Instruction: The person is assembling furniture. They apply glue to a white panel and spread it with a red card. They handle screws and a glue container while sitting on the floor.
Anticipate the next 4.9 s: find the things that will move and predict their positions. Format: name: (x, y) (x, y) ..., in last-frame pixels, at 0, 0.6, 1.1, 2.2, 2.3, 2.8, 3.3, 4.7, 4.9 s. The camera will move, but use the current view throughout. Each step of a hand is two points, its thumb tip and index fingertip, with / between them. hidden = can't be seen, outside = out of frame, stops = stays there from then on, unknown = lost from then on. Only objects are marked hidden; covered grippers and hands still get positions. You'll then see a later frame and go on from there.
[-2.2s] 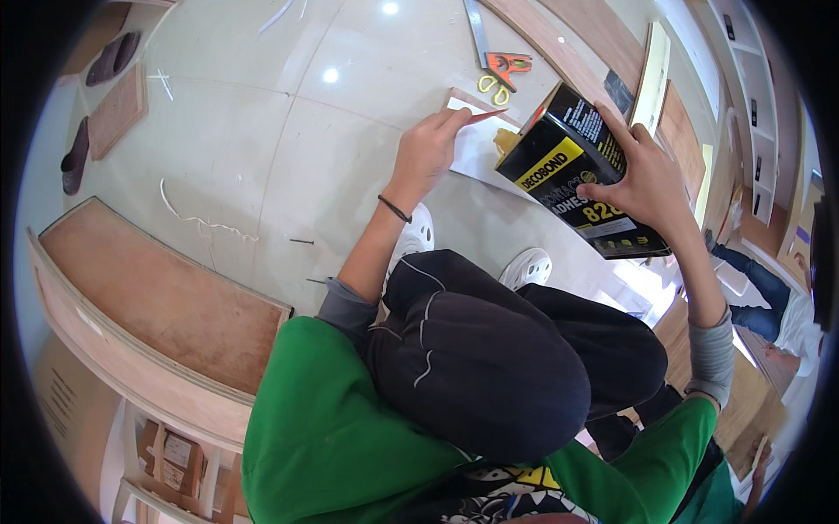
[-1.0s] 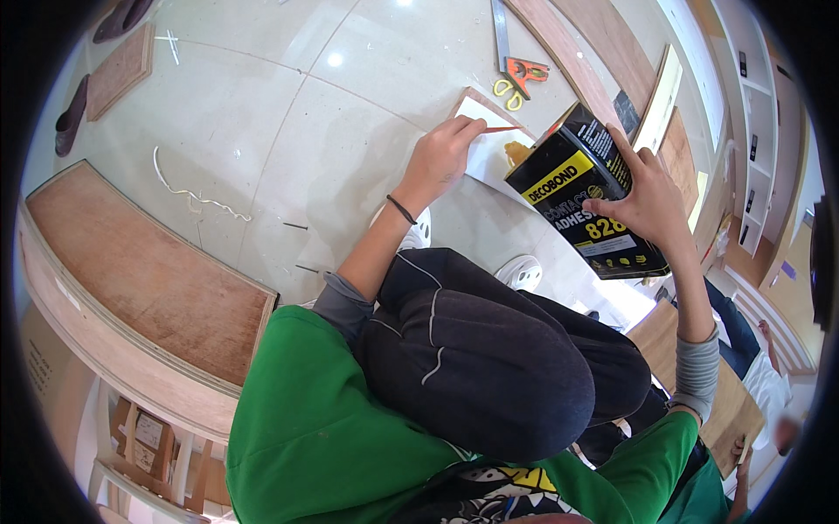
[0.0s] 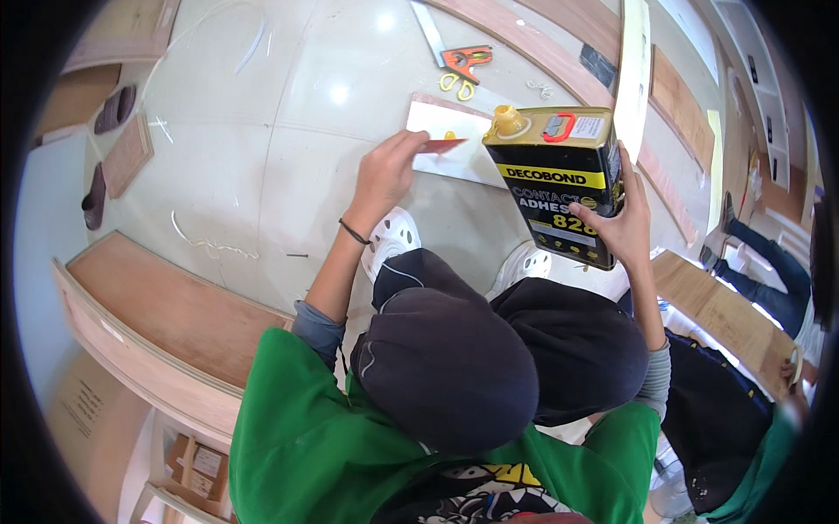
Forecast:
black and yellow contact adhesive can: (557, 181) (618, 267) (583, 290) stops
red spreader card: (439, 145) (452, 134) (458, 143) (467, 142) (467, 144) (463, 145) (465, 143) (483, 142) (481, 141)
left hand: (415, 147)/(425, 136) (428, 131)/(446, 129) (443, 139)/(459, 140) (448, 140)/(464, 140) (448, 142)/(464, 139) (443, 146)/(455, 143) (442, 143)/(458, 141) (384, 130)/(377, 125) (399, 137)/(383, 127)
right hand: (574, 209)/(621, 142) (580, 277)/(613, 294) (548, 293)/(563, 301) (554, 178)/(562, 164) (601, 120)/(611, 107) (767, 77)/(774, 92) (762, 79)/(767, 87) (489, 156)/(498, 144) (486, 156)/(499, 141)

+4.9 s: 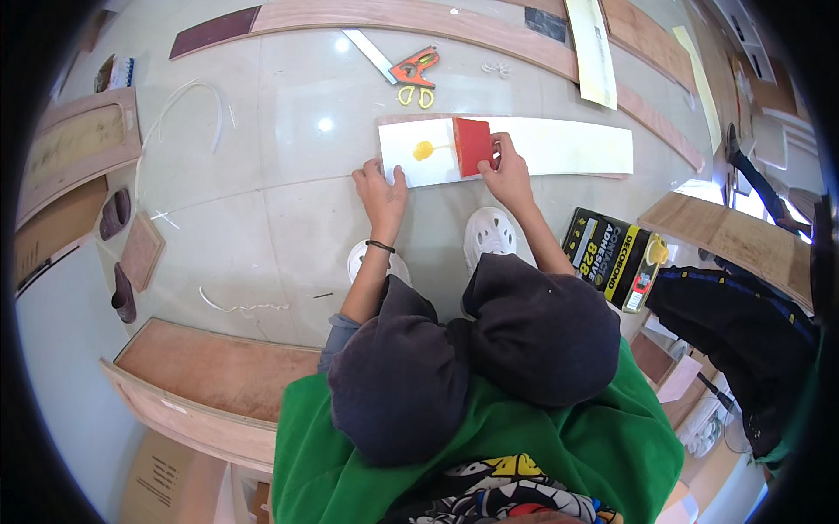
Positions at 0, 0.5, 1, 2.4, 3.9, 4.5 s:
red spreader card: (473, 147) (476, 148) (470, 165) (531, 146) (505, 156) (540, 145)
long white panel: (514, 145) (520, 150) (520, 152) hidden (568, 147) (506, 161)
left hand: (394, 166)/(376, 161) (382, 132)/(413, 137) (433, 130)/(460, 131) unknown
right hand: (483, 161)/(490, 142) (478, 148)/(488, 136) (471, 168)/(476, 150) (531, 143)/(542, 130) (504, 152)/(517, 129) (542, 138)/(549, 122)

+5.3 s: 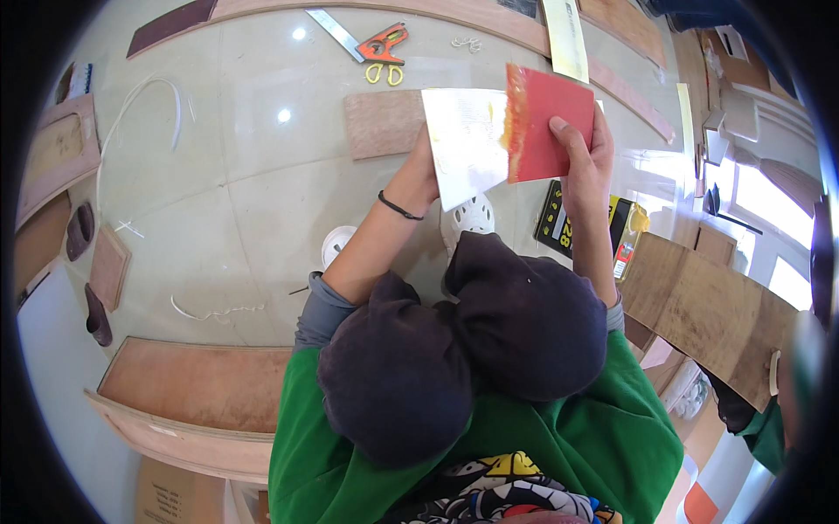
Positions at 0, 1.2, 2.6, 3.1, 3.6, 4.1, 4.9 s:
red spreader card: (548, 124) (481, 142) (512, 128) (466, 149) (538, 158) (516, 161) (541, 147)
long white panel: (490, 138) (543, 118) (476, 123) (545, 116) (497, 119) (514, 102) (505, 119)
left hand: (452, 104)/(487, 109) (454, 106)/(499, 108) (441, 93)/(494, 98) (448, 97)/(496, 97) (472, 110)/(500, 102) (488, 109)/(515, 112) (473, 110)/(500, 102)
right hand: (549, 116)/(555, 94) (495, 132)/(503, 105) (516, 121)/(523, 101) (480, 138)/(487, 98) (542, 153)/(549, 135) (519, 159)/(527, 129) (544, 143)/(552, 126)

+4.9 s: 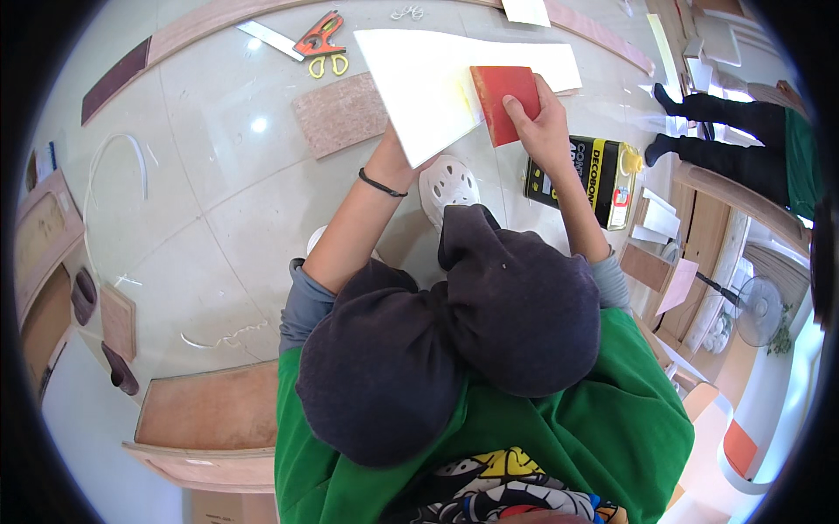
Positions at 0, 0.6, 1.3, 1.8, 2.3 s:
red spreader card: (506, 102) (509, 124) (509, 121) (517, 85) (503, 135)
long white panel: (456, 81) (432, 75) (456, 74) (458, 76) (448, 76)
left hand: (419, 80)/(449, 64) (411, 72)/(447, 57) (409, 68)/(443, 54) (388, 69)/(422, 54) (381, 73)/(414, 58)
right hand: (508, 97)/(514, 77) (508, 126)/(514, 90) (522, 126)/(515, 104) (523, 93)/(523, 78) (505, 144)/(504, 123)

